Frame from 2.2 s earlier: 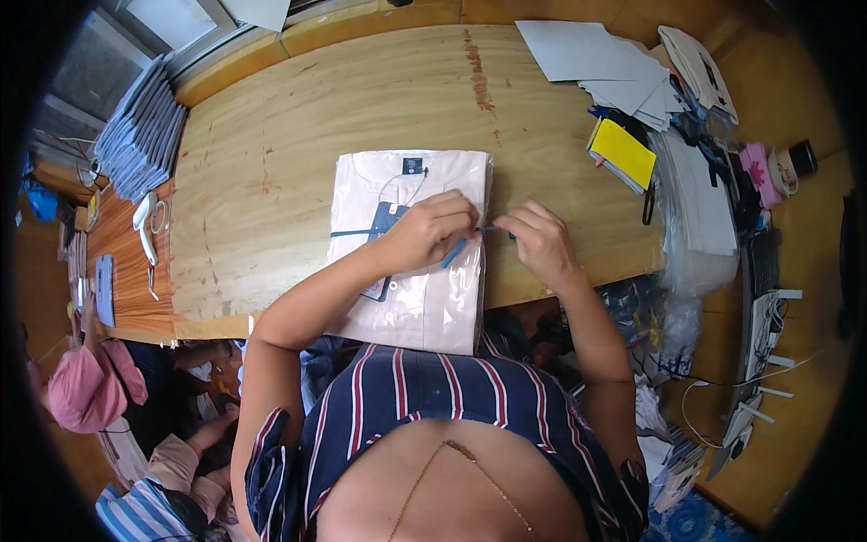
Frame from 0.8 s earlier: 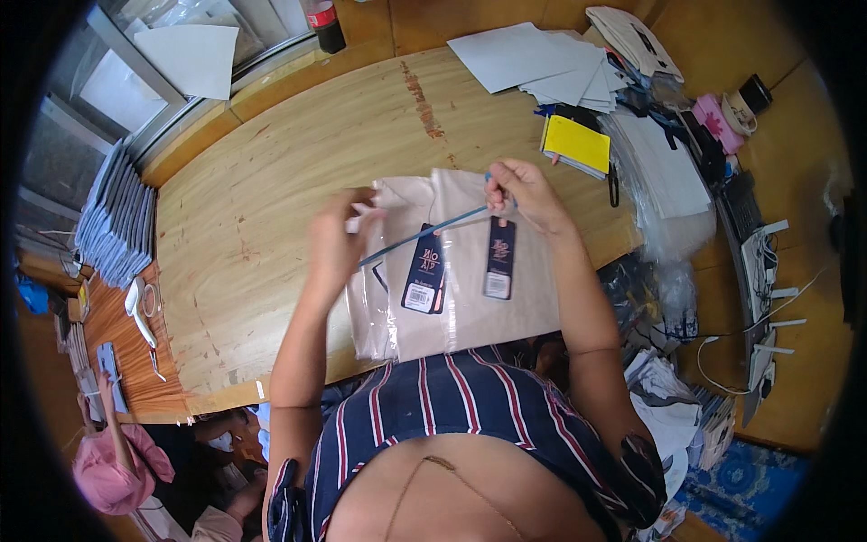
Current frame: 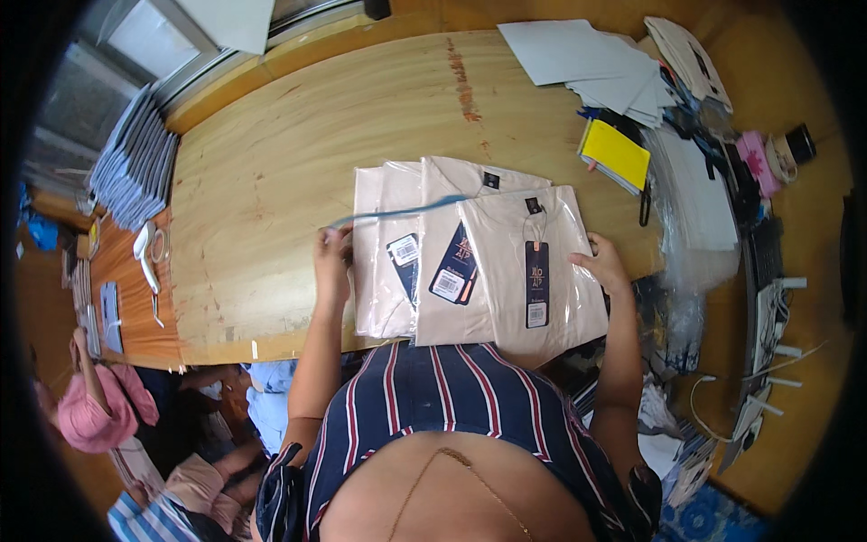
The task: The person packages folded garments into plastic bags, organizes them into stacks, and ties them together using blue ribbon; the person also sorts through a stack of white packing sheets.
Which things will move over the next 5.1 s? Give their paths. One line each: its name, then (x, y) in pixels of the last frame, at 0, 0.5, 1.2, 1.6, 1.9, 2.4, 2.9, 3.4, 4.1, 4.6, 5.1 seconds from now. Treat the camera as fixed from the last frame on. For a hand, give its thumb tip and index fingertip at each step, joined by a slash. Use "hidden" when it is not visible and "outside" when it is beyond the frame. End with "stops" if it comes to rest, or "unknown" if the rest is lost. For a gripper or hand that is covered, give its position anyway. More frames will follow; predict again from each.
stack of bagged pale pink shirts: (477, 260) (449, 254) (357, 249) (326, 257) (363, 258) (400, 259) stops
blue ribbon: (400, 211) (246, 258) (246, 258) (246, 258) (260, 254) (304, 260) (304, 268) (367, 261) (459, 241) (427, 289) (430, 256)
left hand: (335, 229)/(342, 231) (348, 233)/(353, 229) (313, 282)/(296, 250) (290, 277)/(276, 247) (327, 278)/(308, 246) (280, 271)/(276, 268) (260, 252)/(273, 253) (464, 240)/(482, 238) (471, 253)/(467, 255) (455, 273)/(463, 263) (402, 256)/(394, 256)
right hand: (571, 257)/(579, 236) (533, 222)/(539, 211) (410, 289)/(443, 226) (390, 254)/(404, 213) (457, 244)/(458, 236) (488, 242)/(485, 231) (474, 218)/(467, 227) (460, 237)/(456, 234) (502, 268)/(495, 267) (475, 245)/(459, 235) (494, 259)/(493, 259)

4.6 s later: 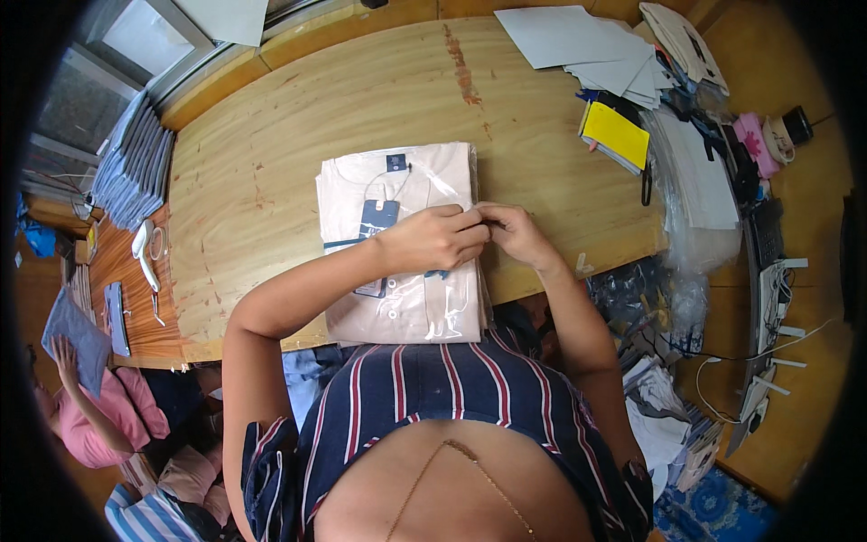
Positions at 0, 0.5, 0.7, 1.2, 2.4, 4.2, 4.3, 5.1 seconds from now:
stack of bagged pale pink shirts: (401, 244) (401, 244) (388, 234) (417, 232) (364, 215) (369, 207) (372, 209) (406, 115)
blue ribbon: (436, 268) (438, 234) (383, 218) (338, 232) (346, 206) (367, 180) (365, 183) (362, 223)
left hand: (464, 252)/(472, 243) (409, 236)/(402, 236) (336, 206)/(329, 206) (250, 253)/(272, 255) (293, 177)/(297, 193) (359, 203)/(348, 204) (360, 202)/(350, 206) (327, 217)/(259, 119)
right hand: (481, 225)/(465, 215) (501, 240)/(500, 240) (455, 190)/(428, 202) (376, 236)/(401, 228) (376, 176)/(372, 196) (395, 170)/(393, 159) (427, 155)/(424, 143) (519, 204)/(558, 112)

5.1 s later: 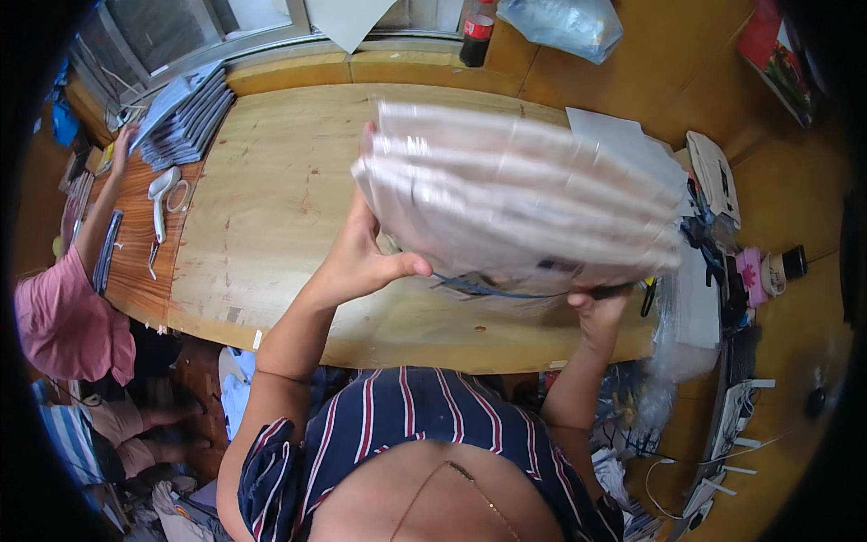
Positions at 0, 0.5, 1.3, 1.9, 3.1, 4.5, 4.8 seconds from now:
stack of bagged pale pink shirts: (515, 203) (491, 254) (489, 260) (464, 304) (472, 303) (438, 367) (423, 333)
blue ribbon: (481, 289) (471, 302) (500, 273) (482, 303) (483, 283) (428, 378) (415, 338)
left hand: (433, 268)/(377, 143) (422, 241)/(436, 204) (418, 235)/(402, 232) (465, 219)/(446, 208) (446, 229)/(423, 211) (393, 405)/(385, 409) (417, 388)/(403, 393)
right hand: (574, 301)/(613, 232) (511, 304)/(522, 237) (561, 264)/(572, 252) (487, 204)/(497, 218) (495, 213)/(495, 207) (441, 350)/(450, 343) (468, 333)/(471, 317)

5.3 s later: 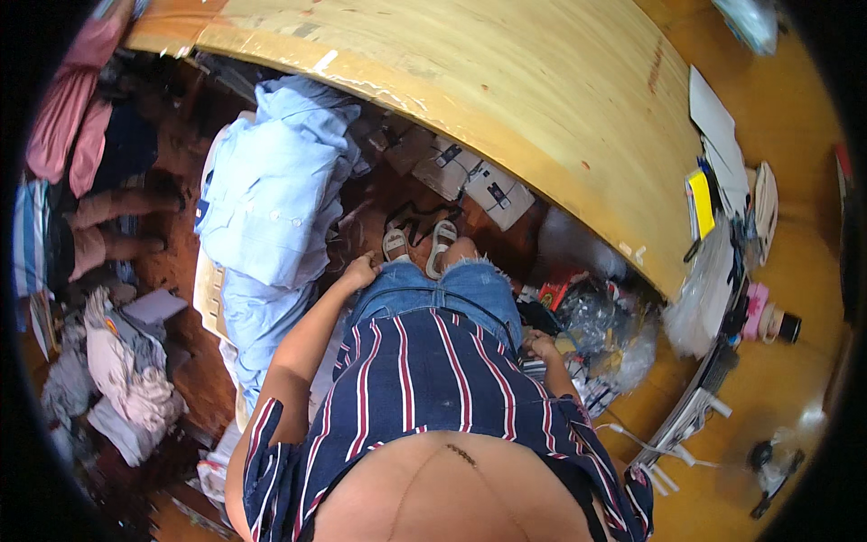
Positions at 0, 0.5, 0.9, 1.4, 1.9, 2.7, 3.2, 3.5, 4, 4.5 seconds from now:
stack of white packing sheets: (718, 142) (718, 142) (718, 142) (718, 142) (705, 131) (621, 138) (621, 138) (618, 141) (622, 144) (655, 123)
thin batch of white sheets: hidden hidden hidden hidden hidden (707, 139) (704, 116) (618, 154) hidden hidden
left hand: (380, 268)/(374, 251) (405, 258)/(408, 239) (528, 267)/(547, 249) (646, 91)/(638, 73) (672, 108)/(663, 99) (545, 63)/(530, 26) (562, 134)/(519, 102) (590, 82)/(539, 55) (593, 128)/(575, 110) (609, 92)/(594, 63)
right hand: (523, 339)/(528, 330) (514, 312)/(518, 300) (671, 233)/(661, 228) (739, 193)/(739, 205) (729, 167)/(732, 172) (709, 176)/(703, 181) (713, 176)/(720, 167) (657, 166)/(660, 163) (647, 183)/(680, 188) (680, 188)/(694, 172)

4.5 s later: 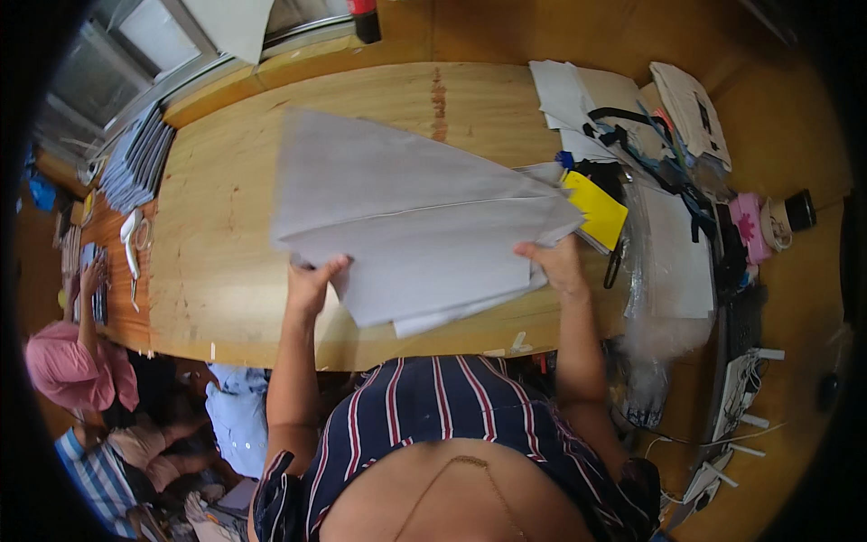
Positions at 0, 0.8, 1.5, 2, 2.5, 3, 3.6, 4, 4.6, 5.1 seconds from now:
stack of white packing sheets: (423, 228) (415, 249) (420, 215) (460, 145) (451, 176) (432, 189) (492, 180) (573, 103) (600, 111) (605, 116)
clear plastic bag with white sheet: (610, 102) (610, 102) (610, 102) (610, 102) (610, 102) (616, 102) (660, 95) (726, 113) (754, 120) (761, 116)
black fabric strip: (616, 114) (616, 114) (616, 114) (616, 114) (616, 114) (616, 114) (680, 108) (758, 148) (800, 190) (814, 227)
left hand: (346, 262)/(329, 237) (425, 329)/(384, 289) (326, 223)/(286, 133) (407, 136)/(388, 131) (381, 163)/(375, 147) (376, 185)/(366, 183) (433, 156)/(420, 154) (537, 85)/(524, 85) (574, 92)/(565, 93) (582, 97)/(577, 99)
right hand: (513, 252)/(528, 208) (499, 242)/(491, 230) (504, 229)/(499, 217) (505, 164)/(526, 157) (507, 186)/(537, 166) (590, 147)/(581, 129) (699, 122)/(697, 120) (766, 163)/(769, 157) (804, 197)/(809, 194) (819, 226)/(825, 223)

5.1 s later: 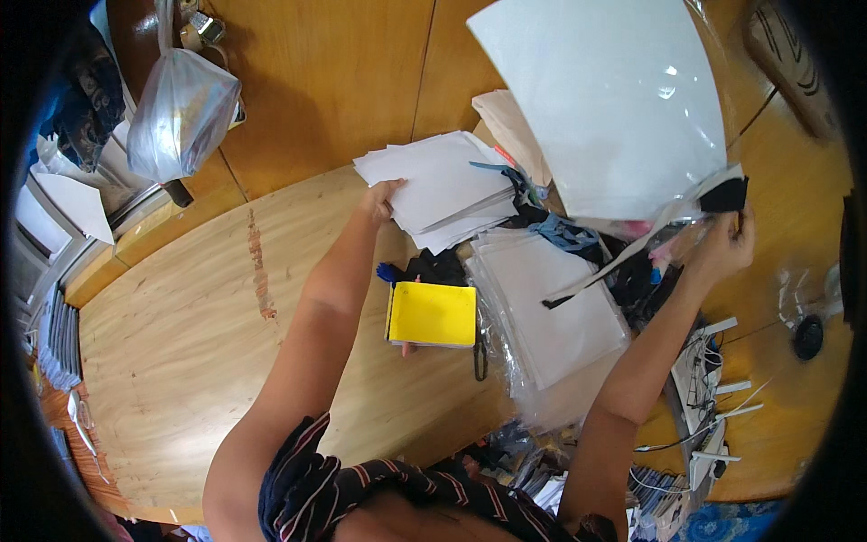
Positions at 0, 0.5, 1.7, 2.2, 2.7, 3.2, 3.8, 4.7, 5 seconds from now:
stack of white packing sheets: (436, 187) (390, 208) (236, 405) (265, 403) (284, 407) (291, 419) (287, 432) (284, 434) (259, 414)
clear plastic bag with white sheet: (610, 106) (607, 119) (366, 403) (366, 403) (366, 403) (366, 403) (366, 403) (366, 403) hidden
white cloth: hidden hidden (346, 247) (485, 218) (645, 259) (636, 280) stops
black fabric strip: (722, 196) (727, 231) (375, 331) (375, 331) (375, 331) (368, 307) (415, 343) stops
white fabric strip: hidden hidden (407, 371) (407, 371) (407, 371) (407, 371) (403, 384) (386, 315) (386, 315)
left hand: (406, 178)/(405, 180) (355, 225)/(356, 215) (192, 465)/(199, 441) (212, 428)/(195, 408) (224, 431)/(212, 411) (234, 440)/(219, 414) (234, 453)/(212, 420) (234, 457)/(207, 423) (207, 458)/(177, 425)
right hand: (728, 201)/(736, 192) (737, 235)/(746, 222) (346, 268)/(340, 248) (504, 218)/(520, 192) (628, 274)/(640, 247) (416, 306)/(413, 296) (384, 398)/(384, 390) (366, 397)/(367, 383) (349, 415)/(352, 376)

